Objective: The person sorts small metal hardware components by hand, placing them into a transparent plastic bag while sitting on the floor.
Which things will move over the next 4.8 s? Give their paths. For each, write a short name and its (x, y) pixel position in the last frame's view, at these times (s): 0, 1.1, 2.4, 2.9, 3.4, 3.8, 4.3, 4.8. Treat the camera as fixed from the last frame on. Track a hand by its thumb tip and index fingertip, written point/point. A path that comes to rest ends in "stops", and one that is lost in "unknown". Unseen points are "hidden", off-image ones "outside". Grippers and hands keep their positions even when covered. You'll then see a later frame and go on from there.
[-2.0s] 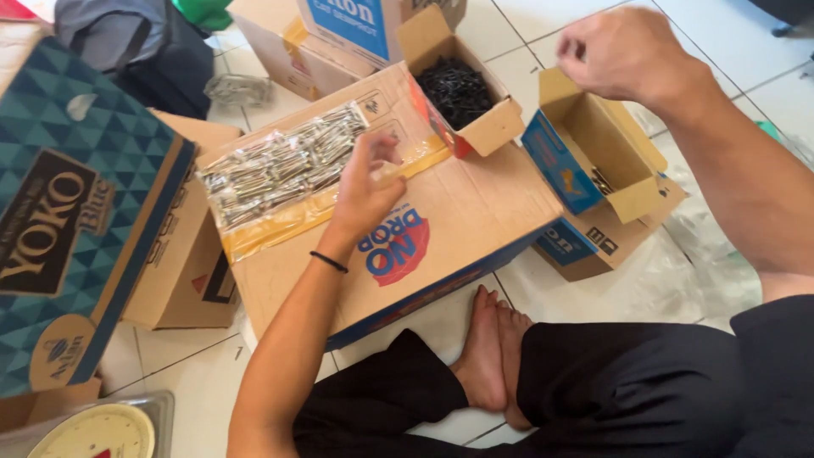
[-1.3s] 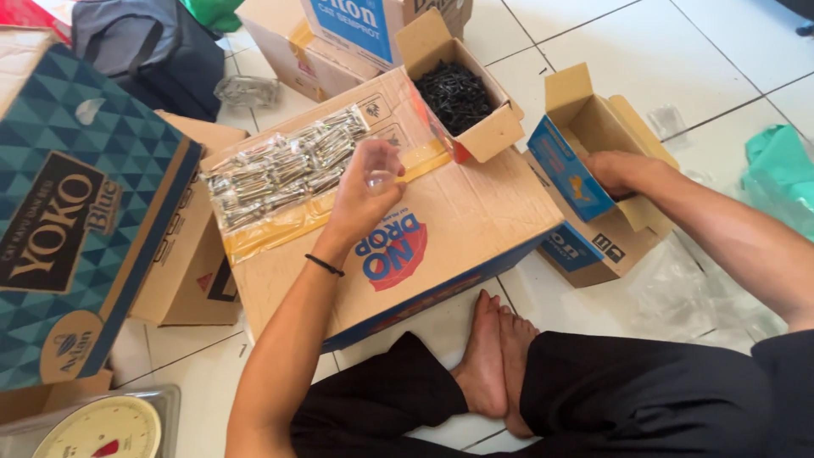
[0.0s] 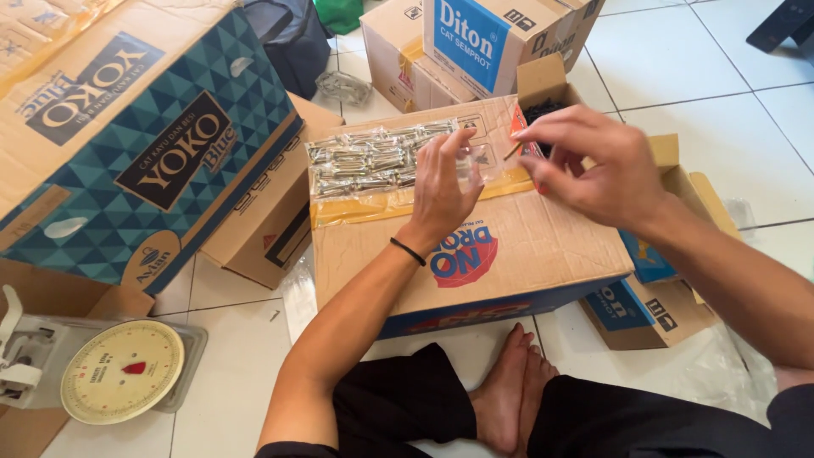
clear plastic bag: (481, 159) (508, 155) (516, 143) (516, 146) (518, 139) (519, 140) (527, 146) (532, 149)
brass-coloured screw: (514, 150) (507, 166) (478, 161) (479, 165) (482, 162) (483, 163) (486, 165) (492, 168)
brass-coloured screw: hidden hidden hidden hidden hidden hidden (640, 146) (547, 154)
left hand: (474, 163)/(470, 134) (491, 160)/(494, 142) (483, 166)/(474, 164) (475, 161)/(473, 160) (478, 157)/(481, 155) (479, 158)/(481, 154) (482, 160)/(486, 156) (491, 162)/(493, 155)
right hand: (521, 161)/(519, 142) (525, 163)/(509, 155) (687, 184)/(678, 198) (653, 243)/(665, 249) (665, 233)/(660, 238) (642, 228)/(657, 238) (637, 145)/(647, 120) (570, 155)/(548, 143)

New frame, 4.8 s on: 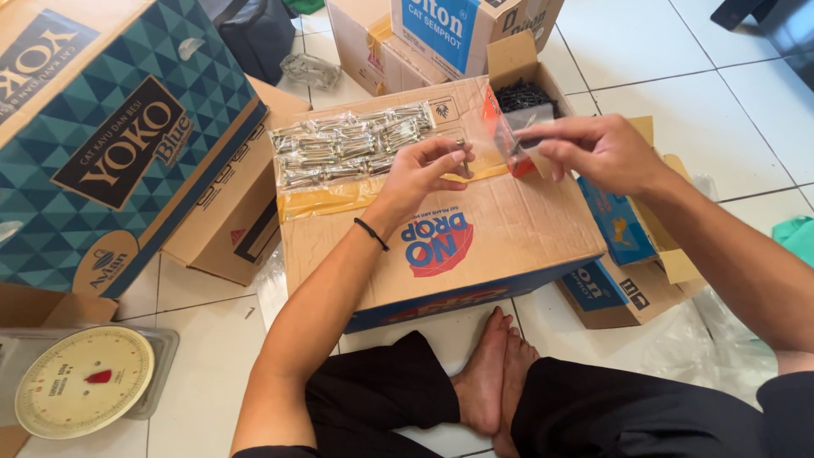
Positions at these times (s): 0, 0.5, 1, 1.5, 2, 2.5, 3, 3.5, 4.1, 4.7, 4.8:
clear plastic bag: (504, 140) (507, 157) (503, 154) (491, 157) (489, 157) (498, 142) (485, 134) (479, 133) (493, 130) (472, 120) (473, 118)
brass-coloured screw: (519, 145) (479, 169) hidden hidden hidden hidden hidden hidden hidden hidden hidden
brass-coloured screw: hidden hidden hidden hidden hidden hidden hidden hidden hidden (516, 186) (497, 196)
left hand: (463, 154)/(464, 146) (481, 177)/(479, 159) (475, 173)/(472, 169) (469, 168)/(474, 166) (462, 164)/(466, 154) (462, 158)/(462, 147) (442, 142)/(453, 138) (437, 137)/(450, 137) (446, 135)/(462, 137) (432, 124)/(442, 121) (433, 124)/(445, 121)
right hand: (542, 146)/(519, 134) (524, 177)/(495, 147) (529, 168)/(508, 168) (532, 165)/(512, 161) (530, 161)/(512, 159) (584, 139)/(568, 130) (643, 236)/(630, 231) (624, 230)/(622, 228) (648, 202)/(642, 202) (520, 197)/(505, 180) (506, 203)/(494, 192)

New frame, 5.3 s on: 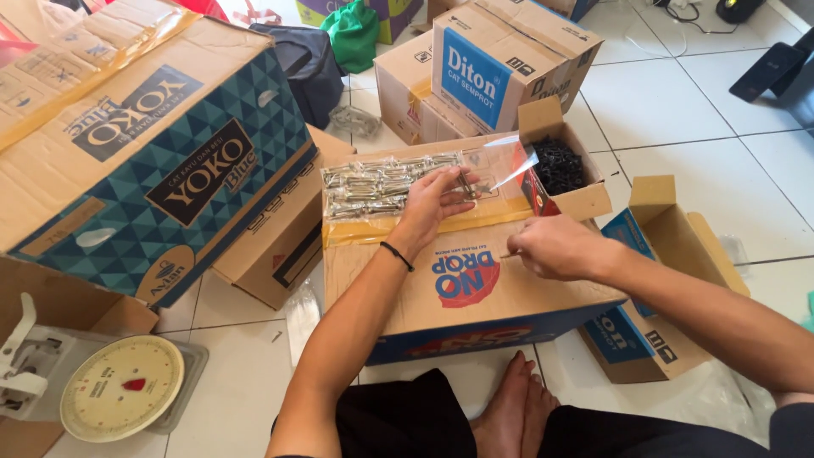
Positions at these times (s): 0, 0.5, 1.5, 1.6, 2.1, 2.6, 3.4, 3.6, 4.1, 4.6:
clear plastic bag: (496, 169) (516, 174) (527, 181) (528, 179) (523, 182) (522, 193) (523, 194) (520, 189) stops
brass-coloured screw: (510, 256) (565, 147) (576, 147) (571, 148) (550, 175) (513, 200) (499, 198) stops
left hand: (458, 171)/(468, 168) (482, 190)/(483, 177) (487, 194)/(491, 181) (488, 192)/(493, 179) (489, 193)/(491, 182) (500, 200)/(499, 187) (503, 208)/(497, 187) (498, 197)/(498, 182) (501, 212)/(497, 182) (499, 204)/(509, 197)
right hand: (521, 256)/(518, 252) (563, 159)/(578, 129) (571, 153)/(594, 129) (567, 152)/(580, 136) (560, 163)/(562, 160) (541, 204)/(515, 180) (527, 203)/(527, 212) (539, 193)/(539, 201) (545, 198)/(555, 202) (550, 195)/(558, 199)

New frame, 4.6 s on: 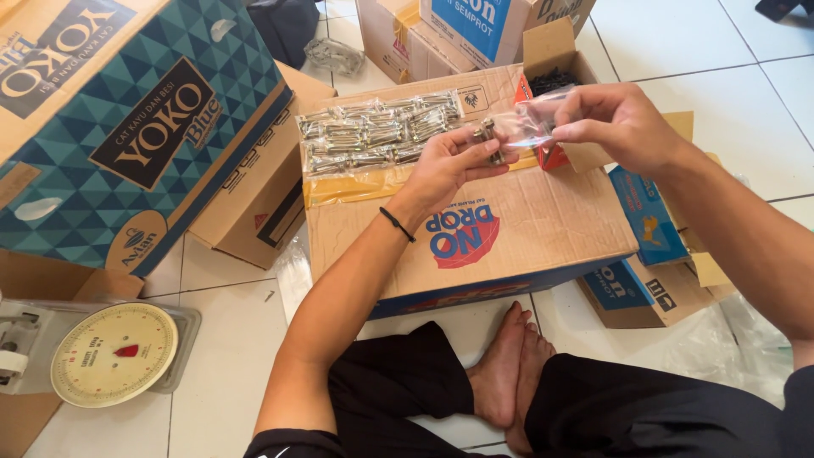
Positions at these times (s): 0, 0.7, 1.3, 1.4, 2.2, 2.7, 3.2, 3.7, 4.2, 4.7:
clear plastic bag: (525, 126) (505, 106) (507, 110) (506, 110) (519, 115) (522, 116) (521, 135) (525, 130) (524, 135) (524, 127)
brass-coloured screw: hidden hidden hidden hidden (587, 85) (529, 119) (505, 141) (504, 145) hidden hidden
left hand: (494, 146)/(505, 137) (471, 124)/(483, 115) (458, 111)/(485, 114) (459, 111)/(486, 118) (474, 127)/(491, 122) (489, 134)/(497, 117) (500, 147)/(502, 126) (500, 148)/(507, 129) (501, 149)/(506, 134) (493, 134)/(503, 127)
right hand: (553, 134)/(563, 138) (667, 216)/(657, 214) (646, 227)/(653, 229) (644, 227)/(654, 228) (605, 98)/(594, 74) (573, 124)/(546, 104) (529, 158)/(509, 134) (528, 137)/(510, 127) (524, 155)/(507, 133) (542, 134)/(534, 132)

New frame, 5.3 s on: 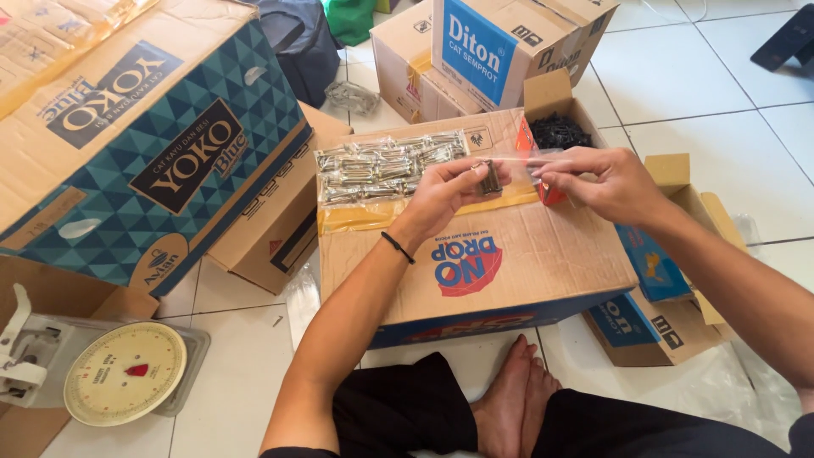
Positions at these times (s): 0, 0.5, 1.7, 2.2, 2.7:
left hand: (487, 169)/(501, 159) (485, 165)/(500, 172) (498, 185)/(503, 172) (486, 169)/(500, 157) (493, 186)/(491, 147)
right hand: (545, 178)/(539, 174) (539, 177)/(530, 170) (551, 166)/(541, 162) (555, 166)/(545, 161) (545, 158)/(530, 151)

